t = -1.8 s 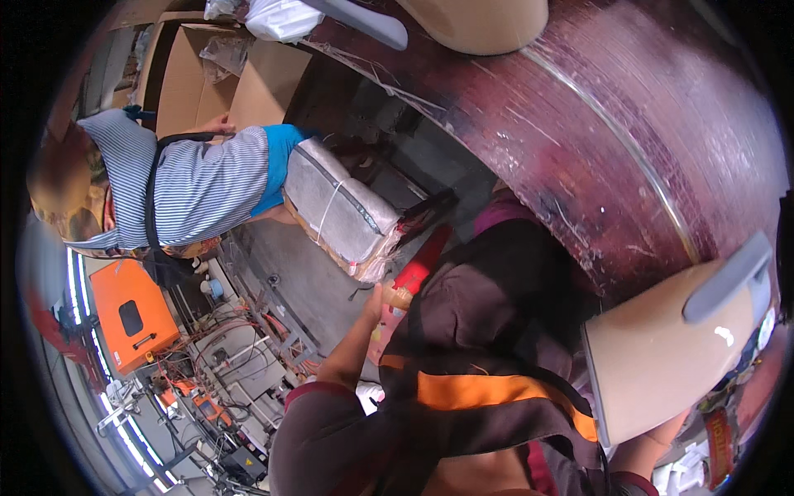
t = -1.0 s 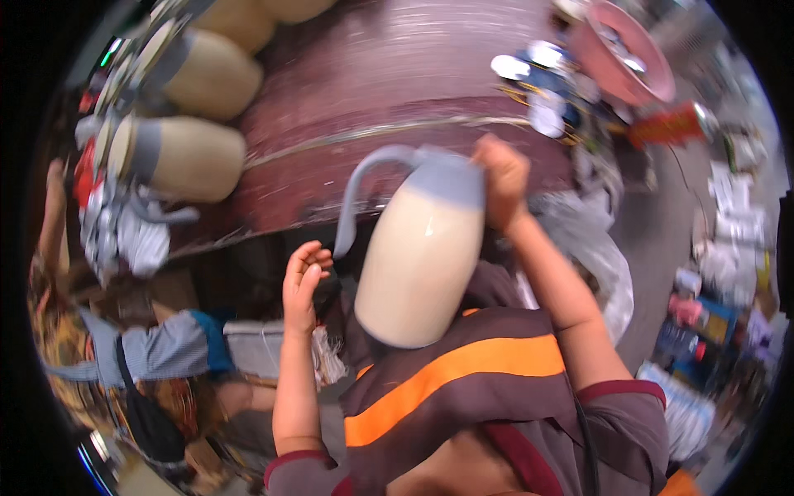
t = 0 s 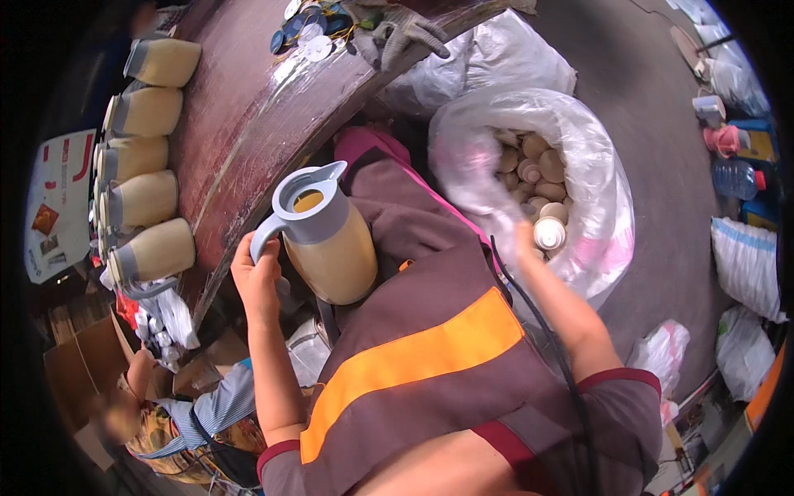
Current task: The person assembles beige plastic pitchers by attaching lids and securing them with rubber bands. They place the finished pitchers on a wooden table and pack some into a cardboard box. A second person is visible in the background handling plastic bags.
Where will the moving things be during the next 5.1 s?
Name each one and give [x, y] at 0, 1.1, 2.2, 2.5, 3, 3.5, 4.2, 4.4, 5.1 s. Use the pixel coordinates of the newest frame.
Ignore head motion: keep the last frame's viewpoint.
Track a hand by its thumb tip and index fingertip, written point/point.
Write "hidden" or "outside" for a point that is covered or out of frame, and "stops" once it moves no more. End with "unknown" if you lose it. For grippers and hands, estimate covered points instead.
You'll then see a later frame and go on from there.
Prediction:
beige pitcher with grey handle: [325, 238] [330, 234] [288, 267] [283, 281] [288, 297] [260, 261] [283, 235] [278, 240] [264, 261]
round beige pitcher lid: [548, 233] [486, 174] [228, 257] [195, 314] [181, 355] [146, 287] [186, 246] [181, 258] [164, 294]
round tag with elastic band: hidden hidden [294, 65] [294, 65] [294, 65] [294, 65] [305, 206] [300, 218] [261, 223]
left hand: [272, 240]/[272, 234] [288, 250]/[286, 235] [327, 242]/[320, 228] [288, 242]/[288, 228] [295, 226]/[298, 213] [254, 241]/[271, 238] [268, 233]/[276, 219] [269, 234]/[276, 225] [261, 255]/[250, 240]
right hand: [503, 221]/[502, 216] [495, 170]/[520, 141] [327, 192]/[318, 154] [341, 244]/[301, 199] [349, 330]/[299, 300] [285, 126]/[289, 107] [303, 201]/[297, 193] [305, 233]/[304, 225] [268, 239]/[234, 233]

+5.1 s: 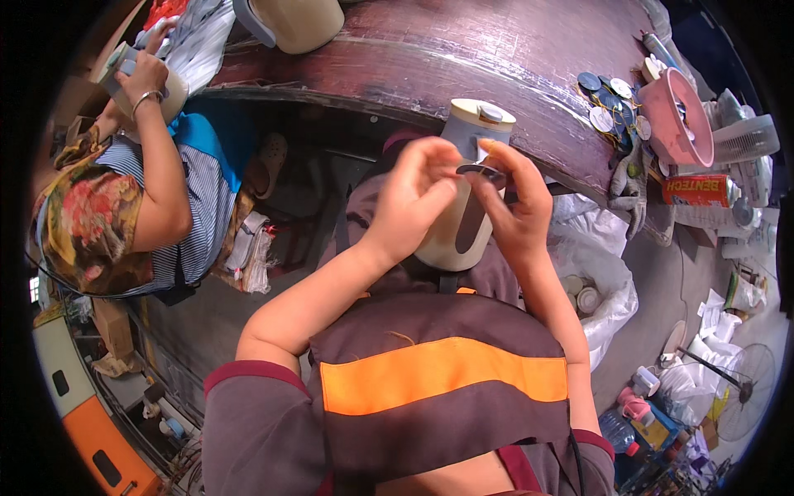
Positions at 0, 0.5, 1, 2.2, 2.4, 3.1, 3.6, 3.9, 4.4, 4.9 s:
beige pitcher with grey handle: [462, 198] [441, 192] [398, 133] outside stops
beige pitcher with grey handle: hidden hidden outside outside outside outside [558, 77] [506, 167] [478, 240] [487, 250]
round beige pitcher lid: [483, 113] [443, 107] [439, 20] outside stops
round beige pitcher lid: hidden hidden hidden hidden hidden hidden hidden hidden [538, 297] [498, 279]
round tag with elastic band: [471, 159] [479, 200] [369, 50] hidden hidden hidden hidden hidden hidden hidden
left hand: [458, 187]/[467, 163] [435, 166]/[431, 181] [364, 80]/[369, 69] outside outside outside [589, 82]/[617, 49] [538, 168]/[563, 170] [483, 197]/[498, 193] [496, 202]/[497, 193]
right hand: [472, 183]/[477, 145] [488, 213]/[487, 208] [514, 158]/[516, 146] [554, 131]/[555, 126] [556, 135]/[556, 130] [566, 122]/[564, 120] [610, 147]/[588, 116] [557, 225]/[530, 213] [526, 296]/[552, 294] [473, 303]/[488, 282]

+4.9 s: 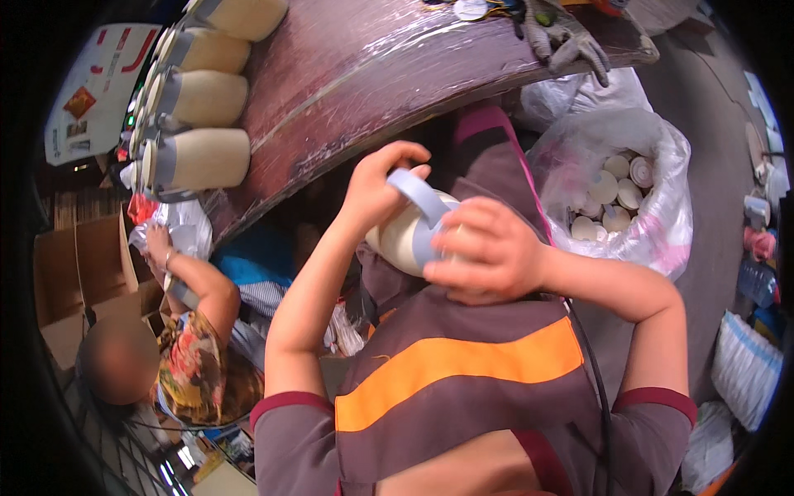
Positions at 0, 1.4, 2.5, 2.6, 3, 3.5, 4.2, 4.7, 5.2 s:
beige pitcher with grey handle: [416, 233] [398, 232] [389, 186] [390, 186] [393, 186] [384, 186] [340, 173] [224, 106] [223, 111]
beige pitcher with grey handle: hidden hidden hidden hidden hidden hidden outside outside [409, 185]
round beige pitcher lid: [459, 246] [432, 230] [352, 110] [354, 109] [361, 110] [347, 103] [288, 92] [170, 103] [166, 101]
round tag with elastic band: [470, 9] [470, 9] [431, 92] [430, 109] [344, 182] [343, 176] [274, 151] [194, 134] hidden
left hand: [427, 173]/[426, 164] [403, 180]/[406, 173] [339, 176]/[369, 179] [338, 174]/[369, 175] [344, 176]/[351, 176] [344, 195]/[336, 176] [281, 186]/[283, 177] [213, 143]/[206, 145] [304, 146]/[309, 134]
right hand: [458, 280]/[439, 260] [445, 276]/[419, 226] [447, 105]/[437, 90] [442, 116]/[438, 104] [414, 173]/[413, 180] [363, 185]/[334, 147] [435, 75]/[433, 80] outside [464, 106]/[458, 86]

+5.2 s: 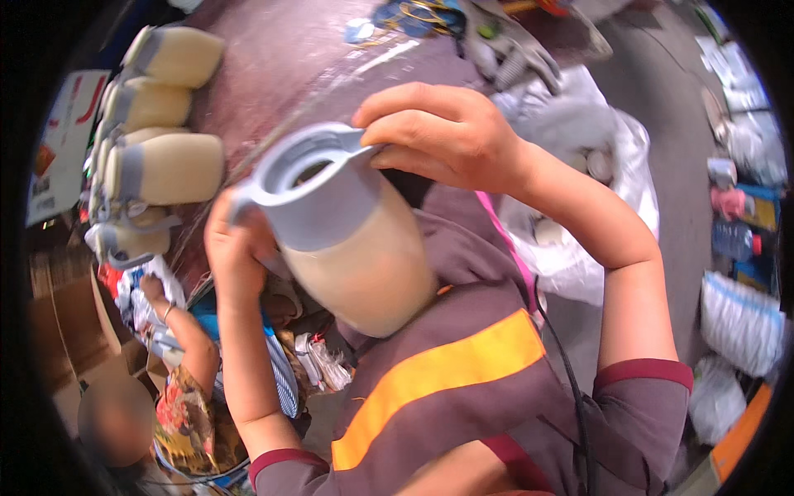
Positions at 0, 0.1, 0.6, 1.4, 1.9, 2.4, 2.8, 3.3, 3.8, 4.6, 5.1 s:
beige pitcher with grey handle: [350, 236] [397, 249] [390, 243] [354, 292] [366, 272] [370, 269] [330, 235] [338, 239] [319, 247] [317, 254] [336, 260]
round beige pitcher lid: hidden hidden [543, 234] [367, 310] [405, 222] [388, 188] [286, 170] [290, 166] [275, 178] [275, 174] [298, 184]
round tag with elastic band: [360, 31] [360, 31] [360, 31] [360, 31] [360, 31] [360, 31] [325, 92] [323, 226] [251, 247] [263, 250] [351, 155]
left hand: [245, 205]/[250, 190] [309, 212]/[310, 200] [349, 237]/[353, 213] [385, 212]/[385, 203] [360, 237]/[357, 214] [351, 254]/[352, 255] [282, 242]/[301, 242] [291, 230]/[307, 226] [244, 243]/[253, 235] [265, 256]/[253, 250] [283, 252]/[288, 256]
right hand: [394, 148]/[383, 129] [497, 152]/[496, 144] [530, 233]/[544, 215] [404, 333]/[367, 336] [401, 239]/[388, 191] [360, 198]/[352, 168] [336, 144]/[331, 96] [330, 213]/[324, 201] [323, 206]/[325, 215] [298, 250]/[261, 206] [367, 150]/[365, 142]

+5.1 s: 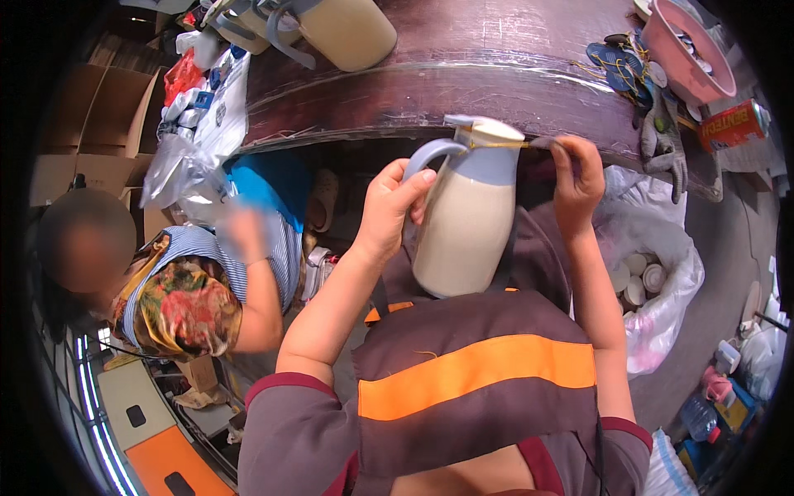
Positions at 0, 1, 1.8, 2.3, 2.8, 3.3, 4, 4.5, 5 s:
beige pitcher with grey handle: [466, 211] [299, 72] [161, 165] stops
round beige pitcher lid: [489, 128] [263, 29] [236, 31] [236, 31] [236, 31] hidden hidden hidden hidden
round tag with elastic band: [548, 143] [289, 74] [259, 67] [259, 67] hidden hidden hidden hidden hidden
left hand: [431, 171]/[426, 177] [289, 83]/[280, 73] [398, 101]/[385, 86] [396, 98]/[389, 86] [395, 98]/[391, 88] [385, 97]/[385, 90] [382, 102]/[382, 93] [393, 96]/[390, 88] [390, 98]/[390, 90]
right hand: [555, 147]/[559, 141] [486, 259]/[485, 252] [487, 252]/[488, 245] [511, 190]/[513, 170] [553, 66]/[557, 59] [540, 64]/[550, 73] [542, 63]/[544, 64] [540, 34]/[539, 33] [136, 432]/[112, 426]

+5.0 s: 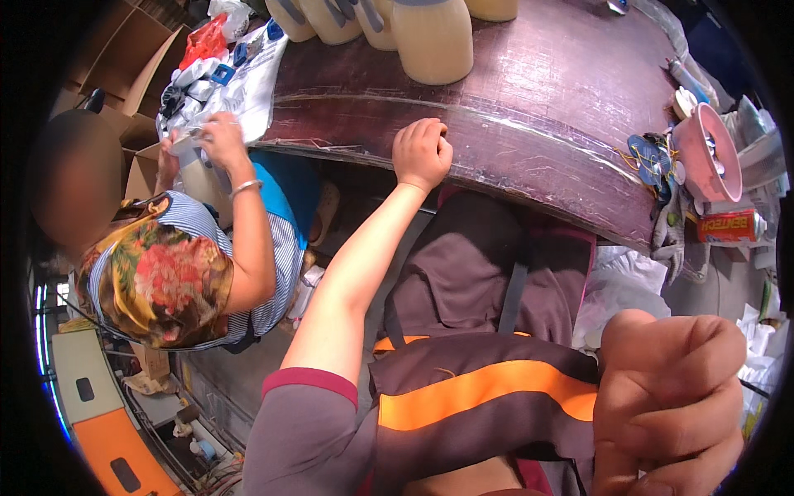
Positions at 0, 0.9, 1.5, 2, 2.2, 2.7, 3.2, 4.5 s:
beige pitcher with grey handle: hidden hidden [651, 60] [572, 64] [579, 185] [529, 278] [552, 291] [498, 311]
round beige pitcher lid: hidden hidden hidden hidden hidden hidden [587, 335] [534, 334]
left hand: [440, 139]/[441, 130] [430, 143]/[432, 135] [434, 149]/[436, 136] [430, 144]/[431, 133] [422, 112]/[439, 107] [514, 255]/[501, 247] [543, 288]/[538, 272] [550, 256]/[545, 246]
right hand: outside [577, 144]/[575, 133] [661, 53]/[679, 45] [606, 48]/[601, 45] [618, 200]/[617, 192] [603, 313]/[601, 312] [581, 340]/[593, 340] [521, 363]/[521, 319]

